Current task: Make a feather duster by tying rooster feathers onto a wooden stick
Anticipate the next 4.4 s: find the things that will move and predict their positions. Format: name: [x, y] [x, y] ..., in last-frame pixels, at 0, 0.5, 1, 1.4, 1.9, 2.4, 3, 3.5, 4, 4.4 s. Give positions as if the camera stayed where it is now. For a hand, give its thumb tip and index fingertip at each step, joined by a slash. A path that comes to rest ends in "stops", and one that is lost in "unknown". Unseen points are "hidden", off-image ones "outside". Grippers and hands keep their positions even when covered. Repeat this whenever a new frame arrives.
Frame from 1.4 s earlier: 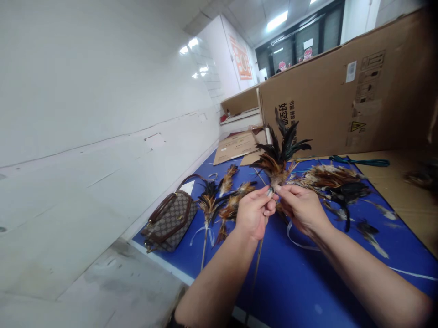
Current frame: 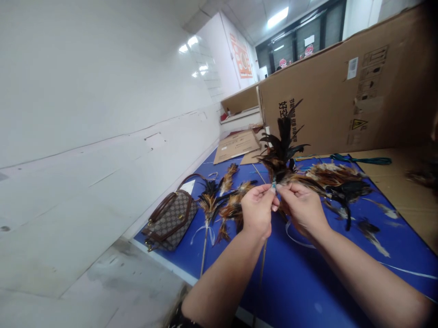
left hand: [278, 188]/[273, 187] [279, 194]/[277, 192] [278, 196]/[283, 197] [281, 195]/[280, 194] [277, 193]/[278, 201] [277, 190]/[275, 202] [285, 190]/[282, 197] [285, 198]/[285, 197] [282, 194]/[279, 202] [277, 192]/[271, 200]

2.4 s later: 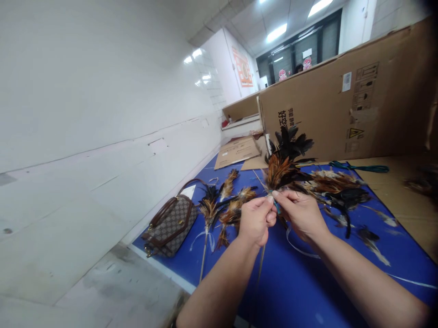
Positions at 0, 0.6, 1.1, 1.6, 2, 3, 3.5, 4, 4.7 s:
white binding string: [300, 251] [305, 249] [306, 251] [303, 250] [296, 246] outside [299, 244] [295, 245] [293, 243]
left hand: [276, 196]/[275, 208] [284, 196]/[282, 203] [284, 204]/[284, 203] [281, 200]/[278, 208] [276, 198]/[271, 206] unknown

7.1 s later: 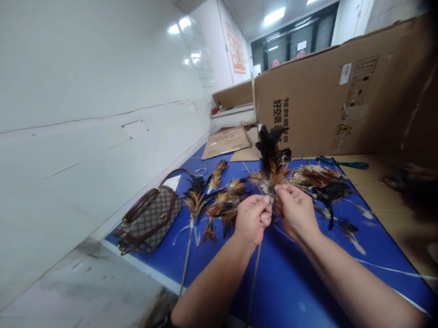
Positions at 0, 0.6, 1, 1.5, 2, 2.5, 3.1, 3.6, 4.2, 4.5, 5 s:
feather duster on wooden stick: [268, 188] [263, 185] [271, 187] [270, 188] [271, 189] [277, 186] [278, 183] [278, 184] [274, 184] stops
white binding string: [287, 236] [287, 239] [289, 241] [289, 246] [291, 246] [295, 244] [294, 243] [294, 244] [294, 244] [291, 243] [290, 241]
small gray-brown feather: hidden hidden hidden hidden hidden hidden [234, 199] [237, 189] [269, 196] [269, 190] hidden
left hand: [272, 197]/[267, 203] [268, 193]/[263, 198] [270, 199]/[269, 204] [272, 199]/[267, 204] [267, 201]/[265, 204] [223, 201]/[226, 200] [234, 202]/[233, 202] [232, 194]/[235, 193] [263, 199]/[268, 196] [273, 202]/[267, 197] [265, 197]/[257, 196]
right hand: [274, 185]/[279, 191] [269, 187]/[272, 198] [266, 190]/[271, 201] [265, 191]/[278, 203] [269, 189]/[277, 201] [276, 183]/[285, 197] [275, 183]/[286, 197] [275, 184]/[285, 198] [273, 188]/[281, 200] [270, 190]/[279, 201] [269, 189]/[278, 201]

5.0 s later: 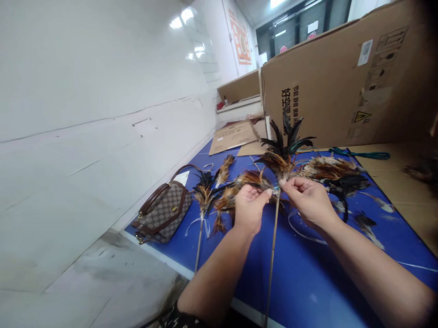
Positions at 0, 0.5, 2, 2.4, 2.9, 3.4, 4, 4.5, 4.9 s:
feather duster on wooden stick: [282, 177] [282, 177] [287, 182] [283, 181] [281, 179] [273, 181] [261, 180] [239, 183] [238, 187]
white binding string: [302, 234] [303, 234] [312, 234] [309, 235] [303, 237] [299, 237] [297, 235] [265, 210] [275, 217]
single dark feather: hidden hidden hidden hidden hidden hidden hidden [298, 199] [276, 179]
left hand: [275, 190]/[266, 189] [267, 189]/[266, 187] [290, 200]/[280, 195] [288, 192]/[281, 197] [288, 191]/[280, 196] [277, 195]/[274, 199] [266, 191]/[262, 198] [244, 190]/[242, 196] [243, 194]/[242, 202]
right hand: [279, 182]/[289, 194] [279, 182]/[290, 194] [280, 182]/[290, 193] [281, 182]/[287, 194] [280, 182]/[285, 193] [277, 186]/[279, 192] [273, 188]/[271, 191] [266, 198]/[266, 199] [273, 182]/[269, 181]

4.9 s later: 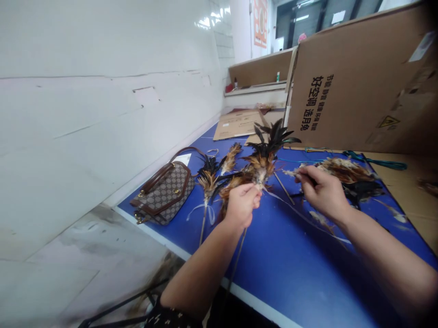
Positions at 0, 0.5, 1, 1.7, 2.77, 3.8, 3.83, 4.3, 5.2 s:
feather duster on wooden stick: [259, 179] [289, 196] [284, 194] [242, 177] [280, 188] [259, 188] [257, 187] [235, 173] [281, 175]
white binding string: [301, 216] [318, 235] [311, 233] [282, 199] [406, 264] [289, 227] [289, 224] [300, 203] [316, 239]
small brown feather tuft: [224, 212] [224, 212] [224, 212] [224, 212] [224, 212] [224, 212] [224, 212] [240, 205] [302, 173]
single dark feather: [301, 175] [292, 197] [284, 195] hidden hidden hidden hidden hidden hidden
left hand: [265, 187]/[262, 195] [292, 205]/[289, 211] [289, 201]/[287, 211] [245, 186]/[244, 192] [281, 198]/[281, 214] [256, 191]/[259, 201] [256, 191]/[259, 201] [243, 178]/[236, 183] [285, 185]/[273, 190]
right hand: [297, 178]/[292, 177] [295, 196]/[292, 202] [293, 198]/[289, 203] [299, 178]/[294, 176] [282, 189]/[287, 203] [295, 178]/[290, 183] [300, 177]/[294, 180] [240, 215]/[236, 218] [307, 189]/[305, 194]

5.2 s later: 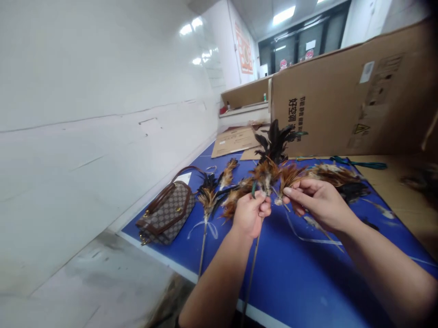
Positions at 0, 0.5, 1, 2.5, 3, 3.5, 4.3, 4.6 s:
feather duster on wooden stick: [266, 184] [286, 184] [287, 185] [272, 193] [275, 192] [287, 188] [282, 197] [285, 198]
white binding string: [301, 238] [314, 240] [313, 239] [366, 245] [371, 247] [384, 250] [399, 256] [325, 251]
small brown feather tuft: [287, 180] [289, 179] [289, 179] [275, 180] [276, 179] [286, 178] [281, 182] [284, 184]
left hand: [270, 192]/[262, 198] [292, 193]/[284, 201] [294, 196]/[290, 208] [282, 195]/[276, 206] [281, 194]/[279, 208] [291, 204]/[290, 195] [278, 201]/[285, 211] [283, 207]/[295, 217]
right hand: [286, 193]/[288, 198] [292, 189]/[294, 194] [291, 189]/[293, 194] [281, 198]/[278, 199] [281, 195]/[277, 200] [284, 193]/[288, 206] [285, 202]/[289, 207] [287, 207]/[293, 212]

